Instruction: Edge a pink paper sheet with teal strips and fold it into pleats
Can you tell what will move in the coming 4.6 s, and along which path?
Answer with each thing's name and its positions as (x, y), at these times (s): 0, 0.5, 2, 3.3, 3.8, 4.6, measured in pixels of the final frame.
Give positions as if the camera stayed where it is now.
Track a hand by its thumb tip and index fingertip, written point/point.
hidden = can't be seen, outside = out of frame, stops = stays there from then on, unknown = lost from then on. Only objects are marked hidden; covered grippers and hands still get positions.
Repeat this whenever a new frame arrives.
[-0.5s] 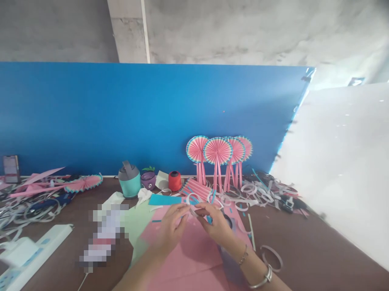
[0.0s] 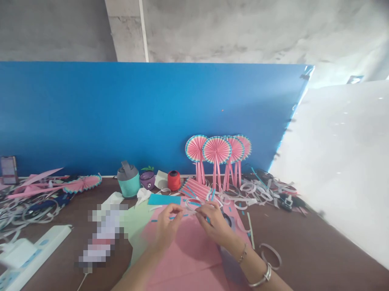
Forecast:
long white tape strip: (190, 208) (190, 208) (193, 211) (192, 211) (199, 211) (192, 215)
left hand: (182, 210)/(183, 213) (183, 209)/(176, 202) (183, 210)/(177, 209) (186, 211)/(182, 205) (184, 218)/(188, 202) (187, 250)/(197, 242)
right hand: (198, 212)/(194, 218) (202, 211)/(197, 215) (202, 208)/(213, 221) (203, 209)/(199, 210) (216, 199)/(210, 201) (202, 213)/(198, 215)

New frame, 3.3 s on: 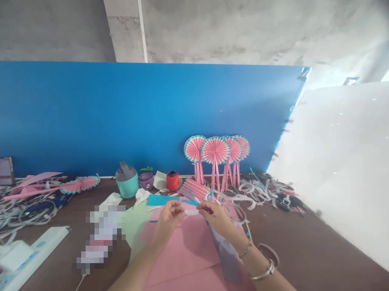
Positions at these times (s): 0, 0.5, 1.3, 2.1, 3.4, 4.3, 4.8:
left hand: (185, 211)/(181, 206) (183, 219)/(186, 202) (186, 250)/(196, 243) (187, 251)/(196, 244) (187, 247)/(193, 242) (189, 246)/(195, 239) (188, 247)/(195, 239)
right hand: (201, 210)/(197, 210) (214, 199)/(209, 202) (201, 213)/(197, 215) (201, 215)/(197, 217) (200, 215)/(197, 217) (204, 216)/(197, 204) (203, 216)/(198, 217)

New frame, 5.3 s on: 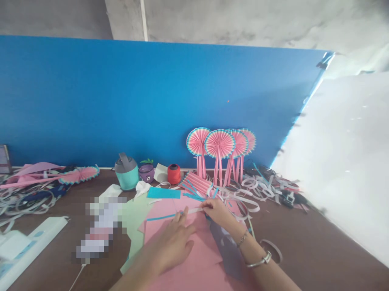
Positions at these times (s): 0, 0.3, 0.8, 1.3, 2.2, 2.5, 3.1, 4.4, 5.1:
thin white tape roll: (271, 251) (271, 251) (271, 251) (271, 251) (257, 222) stops
right hand: (207, 210)/(199, 212) (211, 208)/(202, 197) (208, 209)/(203, 209) (200, 211)/(199, 211) (204, 210)/(197, 206) (201, 209)/(195, 205) (201, 208)/(197, 210) (207, 200)/(204, 201) (200, 208)/(198, 211)

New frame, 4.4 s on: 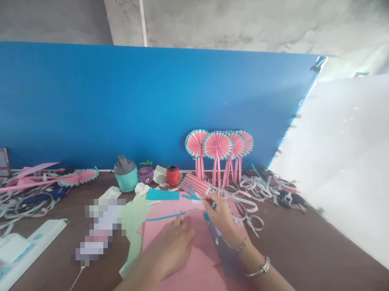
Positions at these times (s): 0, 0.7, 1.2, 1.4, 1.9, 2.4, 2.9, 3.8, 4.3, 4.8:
right hand: (206, 201)/(202, 202) (199, 210)/(197, 212) stops

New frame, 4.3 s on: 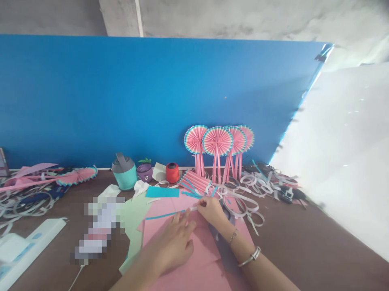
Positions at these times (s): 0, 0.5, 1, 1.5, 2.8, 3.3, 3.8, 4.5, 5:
pink paper sheet with teal edge: (182, 238) (182, 238) (182, 238) (182, 237) (184, 230) (181, 234) (182, 237) (189, 242) (190, 241)
left hand: (188, 241)/(195, 227) (189, 241)/(194, 226) (189, 240)/(194, 227) (187, 242)/(195, 229) (186, 229)/(195, 215) (172, 202)/(174, 193) (185, 209)/(184, 217) (186, 212)/(184, 220) (187, 211)/(185, 218)
right hand: (201, 207)/(198, 209) (202, 208)/(198, 208) (203, 206)/(198, 198) (204, 201)/(205, 208) (204, 196)/(207, 206) (200, 199)/(203, 207) (196, 206)/(201, 214) (202, 200)/(205, 208) (200, 202)/(203, 207)

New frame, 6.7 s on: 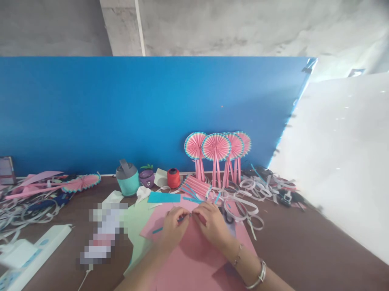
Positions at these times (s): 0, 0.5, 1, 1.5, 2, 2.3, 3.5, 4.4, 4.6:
left hand: (187, 216)/(189, 220) (186, 218)/(187, 221) (186, 222)/(187, 223) (186, 220)/(187, 223) (185, 220)/(186, 223) (186, 220)/(187, 224) (181, 217)/(181, 222) (182, 214)/(184, 216) (182, 214)/(184, 215)
right hand: (196, 214)/(192, 217) (195, 216)/(192, 220) (194, 218)/(192, 222) (194, 218)/(192, 221) (195, 218)/(192, 222) (195, 218)/(192, 223) (227, 192)/(224, 195) (203, 209)/(201, 216) (202, 210)/(208, 218)

